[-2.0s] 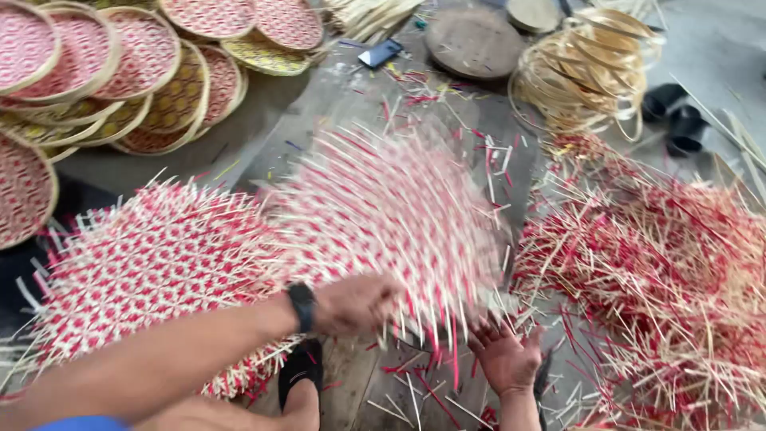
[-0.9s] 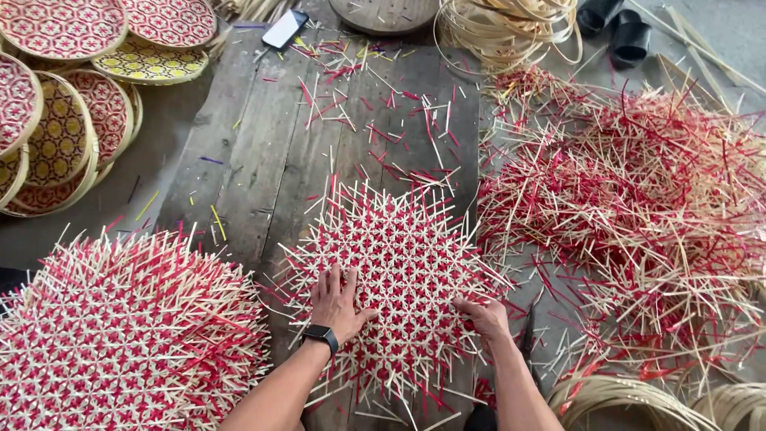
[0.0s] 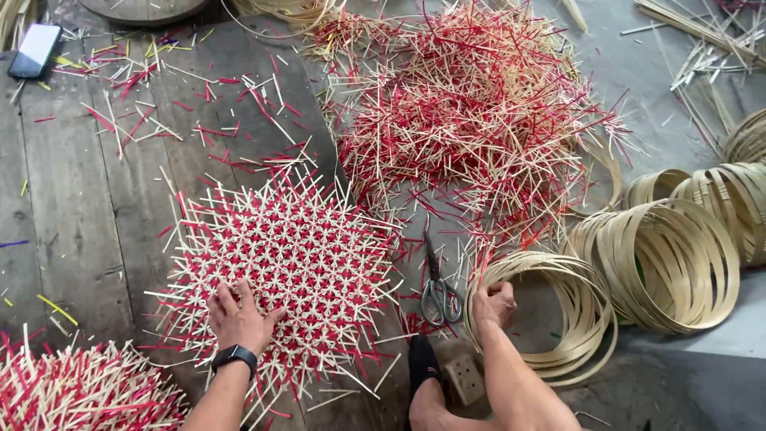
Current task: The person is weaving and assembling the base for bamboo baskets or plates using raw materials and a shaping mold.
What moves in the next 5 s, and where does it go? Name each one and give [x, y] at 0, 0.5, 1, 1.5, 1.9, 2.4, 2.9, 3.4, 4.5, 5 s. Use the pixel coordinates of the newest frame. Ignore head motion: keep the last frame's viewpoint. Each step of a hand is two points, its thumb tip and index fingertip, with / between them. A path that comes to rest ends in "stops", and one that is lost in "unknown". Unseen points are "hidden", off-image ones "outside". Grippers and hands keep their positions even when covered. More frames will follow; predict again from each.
red and white woven bamboo mat: [283, 278] [286, 291] [278, 294] [278, 294] [278, 294] [278, 294] [278, 294] [278, 294] [278, 283] [280, 291]
thin bamboo hoop: [541, 317] [528, 218] [276, 296] [281, 309] [292, 305] [275, 286] [279, 293] [285, 296] [286, 287] [279, 289]
left hand: [284, 309]/[242, 278] [289, 301]/[240, 277] [163, 306]/[197, 307] [172, 318]/[188, 327] [173, 310]/[189, 319] [201, 318]/[191, 312] [209, 326]/[199, 320] [217, 331]/[215, 328] [236, 238]/[250, 229] [245, 222]/[244, 234]
right hand: [483, 284]/[492, 289] [449, 233]/[460, 236] [373, 245]/[344, 256] [356, 245]/[354, 267] [352, 233]/[357, 257] [338, 265]/[335, 241] [340, 261]/[345, 252] [343, 266]/[349, 257] [267, 376]/[253, 329] [269, 217]/[267, 217]

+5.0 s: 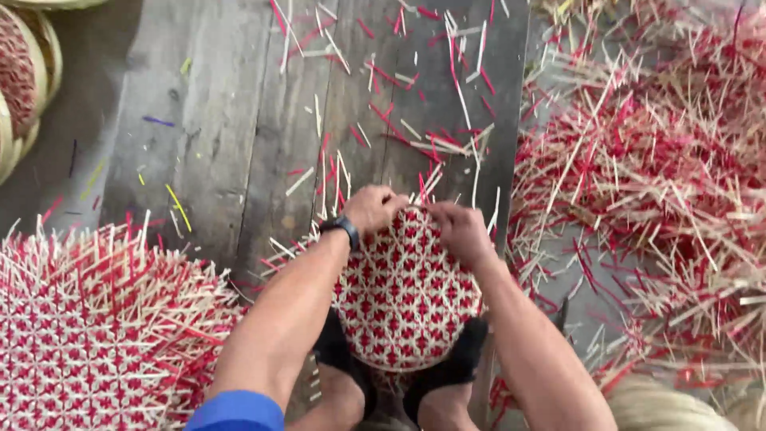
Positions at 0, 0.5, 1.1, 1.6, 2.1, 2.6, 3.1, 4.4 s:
red and white woven bamboo mat: [405, 285] [407, 289] [398, 291] [397, 275] [397, 272] [407, 299] [410, 327] [415, 309]
thin bamboo hoop: [407, 287] [409, 295] [398, 298] [397, 282] [397, 277] [409, 311] hidden hidden
round wooden mold with two handles: hidden hidden hidden hidden hidden [411, 311] [413, 337] [417, 315]
large metal scissors: [561, 321] [561, 321] [561, 321] [561, 321] [561, 321] [561, 321] [513, 353] [496, 321]
left hand: [405, 199]/[396, 206] [407, 204]/[396, 214] [332, 218]/[343, 216] [321, 249]/[316, 251] [296, 244]/[311, 247] [318, 267]/[331, 264] [435, 372]/[410, 290] [434, 352]/[406, 281]
right hand: [435, 211]/[431, 207] [470, 223]/[467, 247] [474, 238]/[471, 251] [580, 386]/[584, 379] [478, 275]/[472, 276] [495, 307]/[479, 318] [500, 387]/[523, 383] [497, 332]/[512, 328]

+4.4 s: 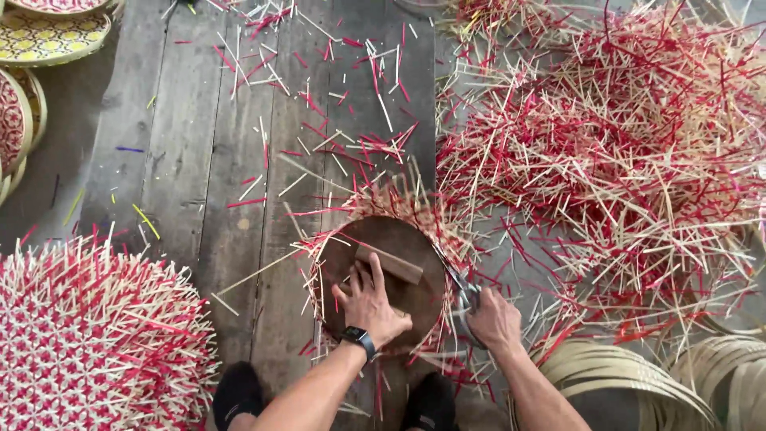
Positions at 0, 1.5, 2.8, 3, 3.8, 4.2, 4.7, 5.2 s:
red and white woven bamboo mat: [383, 283] [382, 291] [377, 294] [377, 295] [370, 294] stops
round wooden mold with two handles: [383, 285] [382, 296] [377, 295] [377, 298] [370, 295] [374, 294] [371, 295] [370, 298]
large metal scissors: [461, 287] [465, 282] [463, 271] [449, 270] [457, 270] [461, 269] [461, 274] [460, 282]
left hand: [403, 321]/[368, 254] [423, 329]/[386, 264] [368, 345]/[404, 292] [368, 339]/[405, 294] [388, 324]/[373, 275] [416, 291]/[355, 262] [410, 310]/[363, 260] [410, 317]/[363, 263]
right hand: [470, 305]/[485, 300] [477, 290]/[483, 283] [470, 283]/[472, 271] [470, 283]/[474, 264] [482, 284]/[485, 266] [464, 277]/[472, 263] [466, 278]/[473, 270] [460, 281]/[470, 279]

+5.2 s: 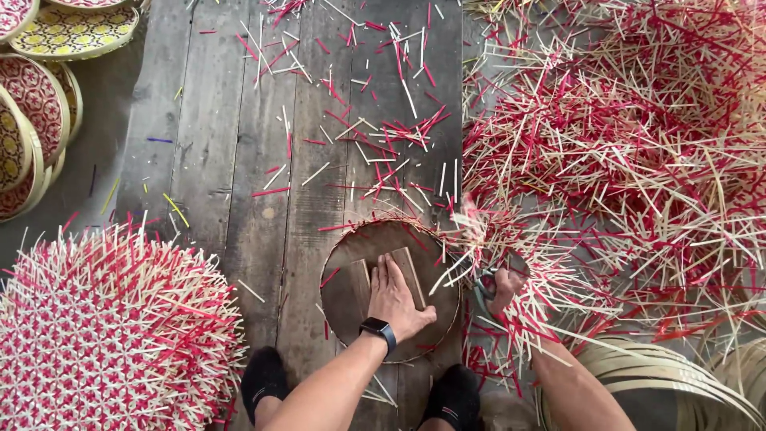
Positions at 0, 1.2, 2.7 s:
large metal scissors: [485, 278] [461, 266] [464, 260]
left hand: [432, 311]/[385, 255] [407, 328]/[399, 259] [369, 342]/[403, 305]
right hand: [485, 276]/[496, 275] [469, 264]/[479, 251] [469, 259]/[482, 249]

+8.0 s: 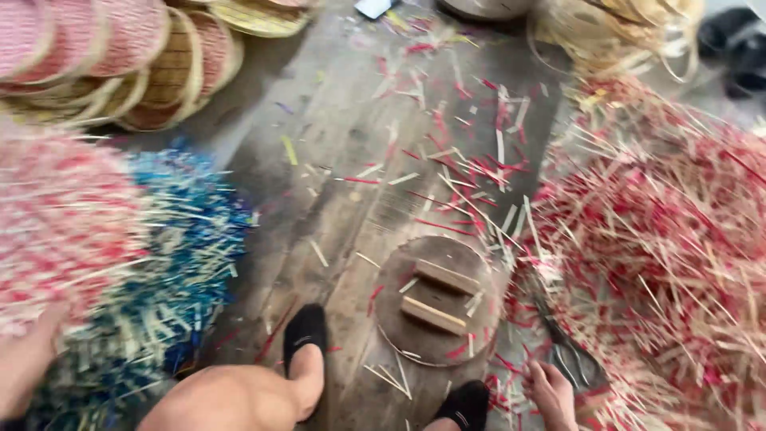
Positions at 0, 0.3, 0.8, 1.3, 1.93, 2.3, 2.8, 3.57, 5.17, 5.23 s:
red and white woven bamboo mat: hidden hidden hidden hidden hidden hidden hidden [432, 288] [457, 28] [457, 28]
thin bamboo hoop: [436, 300] [429, 313] [430, 323] [436, 310] [451, 302] [448, 293] [451, 279] [426, 300] [457, 28] [457, 28]
round wooden mold with two handles: [436, 299] [436, 299] [436, 319] [440, 307] [452, 299] [447, 292] [455, 274] [508, 290] [450, 258] [450, 258]
stack of red and white woven mats: [60, 227] [105, 240] stops
left hand: [120, 285]/[113, 252] [379, 228]/[369, 232] [462, 256]/[452, 256] [419, 245]/[412, 244] [386, 274]/[389, 275] [394, 320]/[400, 319] [390, 288]/[396, 288] [376, 324]/[384, 326] [112, 212]/[106, 212] [147, 237]/[146, 234]
right hand: [532, 361]/[528, 363] [504, 317]/[504, 317] [501, 320]/[497, 319] [496, 337]/[494, 342] [515, 337]/[499, 332] [480, 350]/[472, 350] [430, 292]/[449, 287] [516, 302]/[514, 298] unknown

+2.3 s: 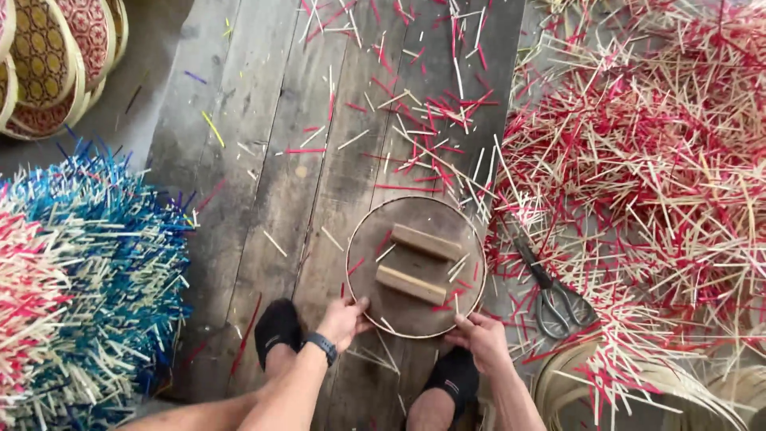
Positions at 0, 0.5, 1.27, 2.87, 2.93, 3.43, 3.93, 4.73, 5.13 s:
red and white woven bamboo mat: hidden hidden [376, 295] outside outside outside outside hidden hidden
thin bamboo hoop: [415, 268] [408, 266] [386, 290] outside outside outside outside hidden hidden
round wooden mold with two handles: [415, 267] [408, 263] [467, 276] [390, 258] [390, 258] [390, 258] [390, 258] hidden hidden
red and white woven bamboo mat: hidden hidden hidden outside outside outside outside [400, 257] [405, 253]
left hand: [365, 306]/[372, 303] [347, 282]/[356, 278] [346, 314]/[356, 313] outside [10, 309]/[14, 300] [91, 353]/[79, 348] outside [386, 293]/[369, 234] [379, 298]/[381, 229]
right hand: [459, 319]/[452, 319] [389, 282]/[409, 272] [483, 277]/[483, 269] unknown

